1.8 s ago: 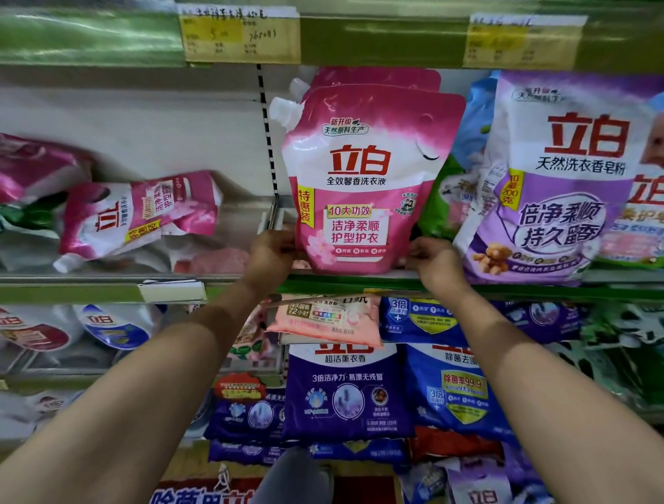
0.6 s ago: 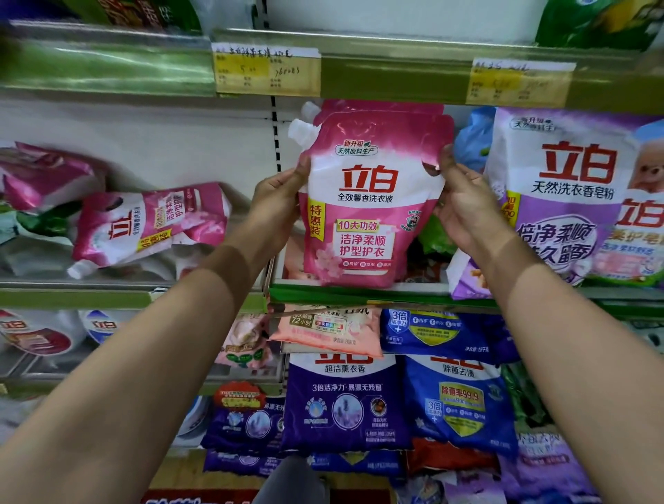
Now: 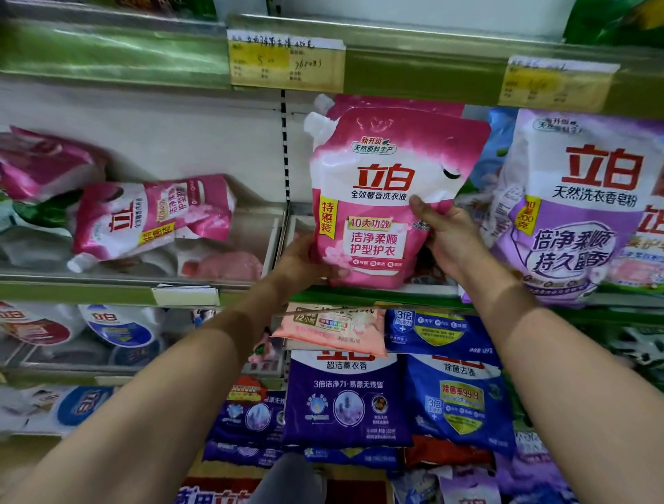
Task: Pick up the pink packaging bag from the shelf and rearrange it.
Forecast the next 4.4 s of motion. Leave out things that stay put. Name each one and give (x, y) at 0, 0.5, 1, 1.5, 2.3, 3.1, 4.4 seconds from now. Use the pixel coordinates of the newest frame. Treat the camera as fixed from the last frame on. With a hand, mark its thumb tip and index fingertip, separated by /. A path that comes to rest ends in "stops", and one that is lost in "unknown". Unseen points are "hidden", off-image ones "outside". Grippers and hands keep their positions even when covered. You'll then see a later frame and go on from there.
pink detergent pouch: (381, 195) (388, 209) stops
pink detergent pouch: (154, 216) (154, 216) (154, 216) (147, 212) (140, 241) (144, 250) (130, 221)
left hand: (345, 275)/(342, 243) (221, 297)/(217, 276) (46, 273)/(49, 262) (43, 229)/(64, 245) (71, 236)/(65, 226) (79, 250)/(72, 262) (72, 329)/(110, 279)
right hand: (406, 203)/(407, 207) (395, 258)/(411, 262) (187, 238)/(191, 230) (188, 209)/(191, 213) (144, 269)/(179, 270) (156, 223)/(179, 236) (146, 189)/(146, 199)

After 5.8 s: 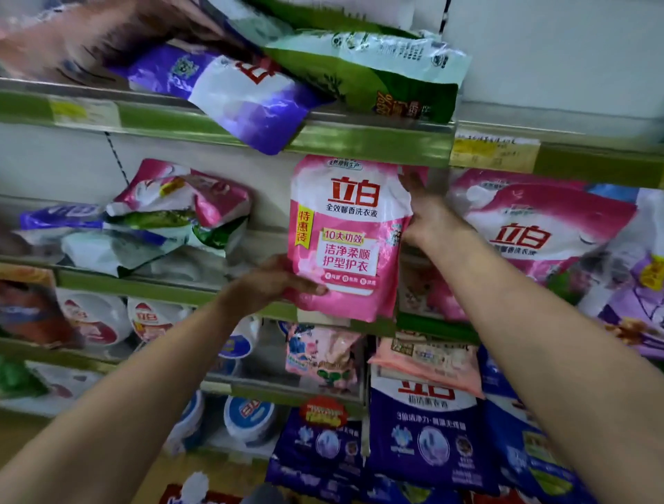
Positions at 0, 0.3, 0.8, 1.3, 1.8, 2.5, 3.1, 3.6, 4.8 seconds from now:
pink detergent pouch: (348, 234) (347, 215) (357, 208) (360, 192) (361, 190) (353, 204) stops
pink detergent pouch: (185, 194) (185, 194) (185, 194) (185, 194) (185, 194) (185, 194) (185, 194) (186, 195) (177, 218)
left hand: (325, 296)/(330, 273) (324, 276)/(333, 252) (329, 266)/(335, 242) (340, 245)/(338, 223) (339, 247)/(320, 222) (205, 269)/(202, 264) (92, 229)/(94, 225) (107, 186)/(114, 204) (108, 191)/(112, 185)
right hand: (397, 176)/(380, 184) (384, 167)/(375, 180) (380, 205)/(377, 206) (381, 186)/(386, 196) (379, 186)/(388, 186) (270, 249)/(301, 238) (175, 207)/(213, 202) (191, 209)/(213, 213) (174, 237)/(193, 233)

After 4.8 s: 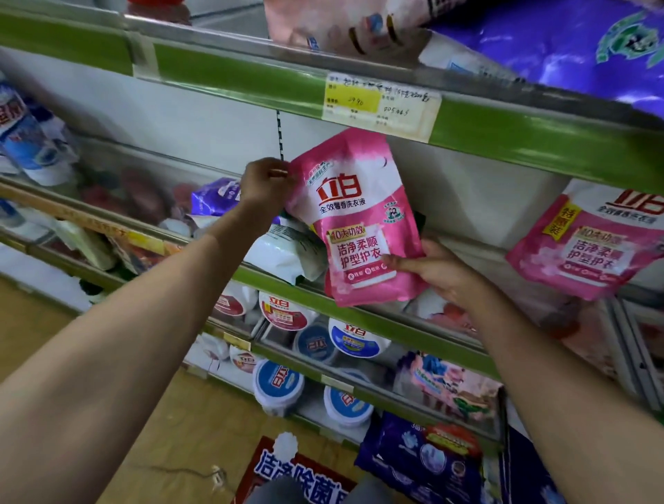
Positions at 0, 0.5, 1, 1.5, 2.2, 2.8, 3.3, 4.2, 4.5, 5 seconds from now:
pink detergent pouch: (355, 218) (380, 217) (386, 228) (382, 321) (534, 406) (619, 263) (628, 249) (637, 250) (614, 269) (614, 269)
left hand: (294, 183)/(297, 174) (348, 172)/(353, 178) (355, 186)/(354, 188) (353, 259)/(348, 266) (501, 344)/(494, 354) (637, 215)/(567, 221) (578, 301)/(579, 272) (583, 291)/(562, 261) (535, 305)/(506, 283) (308, 348)/(307, 328)
right hand: (381, 260)/(381, 246) (394, 283)/(391, 258) (417, 289)/(412, 272) (398, 412)/(390, 371) outside/(530, 461) (649, 314)/(628, 295) (603, 338)/(609, 303) (608, 337)/(635, 298) (609, 344)/(628, 322) (415, 365)/(435, 345)

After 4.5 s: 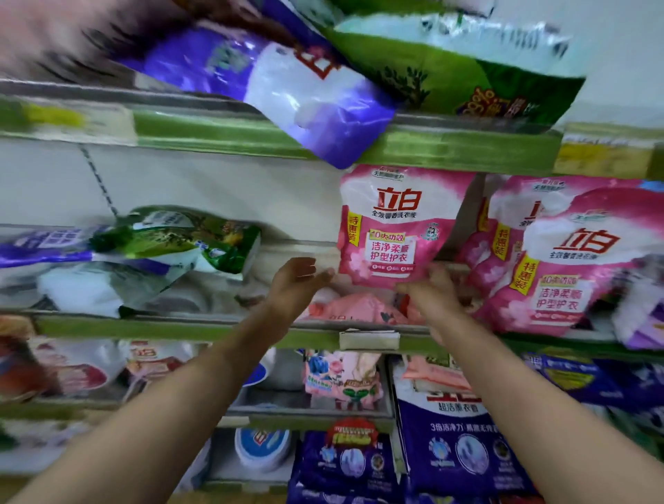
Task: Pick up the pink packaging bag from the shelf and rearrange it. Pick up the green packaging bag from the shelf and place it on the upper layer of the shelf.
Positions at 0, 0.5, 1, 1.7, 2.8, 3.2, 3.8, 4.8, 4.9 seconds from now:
green detergent pouch with deer picture: (182, 239) (182, 239) (182, 239) (198, 240) (189, 255) (193, 269) (186, 259) (176, 342) (178, 353)
left hand: (331, 273)/(316, 263) (74, 359)/(81, 343) (78, 267)/(82, 260) (135, 227)/(103, 237) (107, 210)/(99, 195) (122, 199)/(116, 204) (143, 220)/(161, 227) (121, 314)/(146, 326) (109, 331)/(139, 346)
right hand: (390, 288)/(396, 267) (198, 344)/(226, 323) (227, 260)/(222, 264) (231, 251)/(241, 255) (213, 286)/(217, 274) (199, 309)/(201, 298) (186, 302)/(188, 285) (153, 470)/(174, 413) outside/(174, 441)

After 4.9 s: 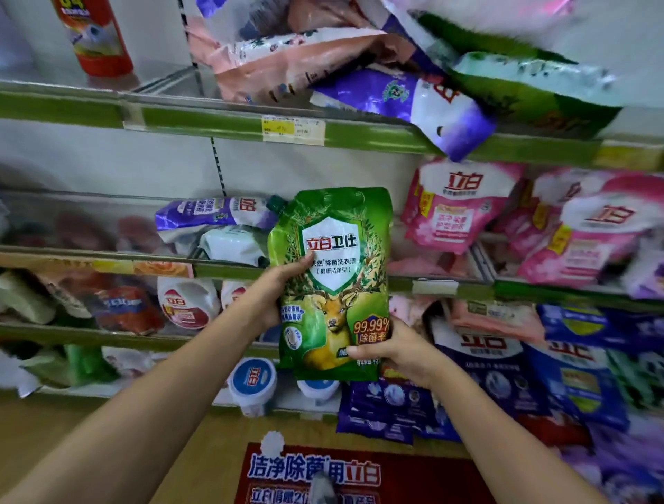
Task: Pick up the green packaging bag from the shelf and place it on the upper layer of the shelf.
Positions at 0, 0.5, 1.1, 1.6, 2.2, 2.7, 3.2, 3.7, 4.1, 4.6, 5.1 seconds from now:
green detergent pouch with deer picture: (332, 281) (476, 251) outside outside outside outside outside outside outside stops
left hand: (321, 258)/(323, 271) (477, 214)/(460, 219) outside outside outside outside outside outside outside outside outside
right hand: (346, 358)/(347, 327) (469, 369)/(475, 321) outside outside outside outside outside outside outside outside outside

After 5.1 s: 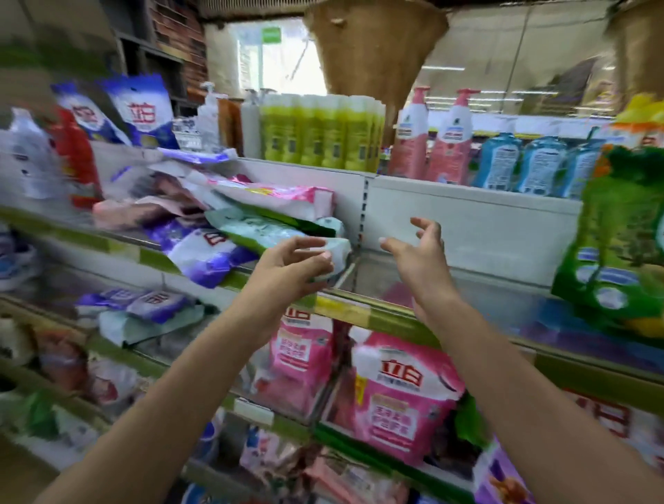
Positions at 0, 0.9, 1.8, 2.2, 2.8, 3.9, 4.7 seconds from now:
pink detergent pouch: (272, 197) (278, 200) (285, 166) (309, 152) (312, 143) (291, 407) (266, 380)
left hand: (328, 257)/(330, 248) (238, 175)/(245, 188) (240, 136)/(238, 141) (268, 116)/(277, 117) (269, 104)/(291, 122) (214, 367)/(250, 377) (236, 340)/(246, 359)
right hand: (383, 235)/(409, 217) (325, 176)/(321, 201) (318, 195)/(327, 169) (308, 215)/(311, 198) (308, 207)/(314, 189) outside/(281, 493) (243, 444)/(263, 418)

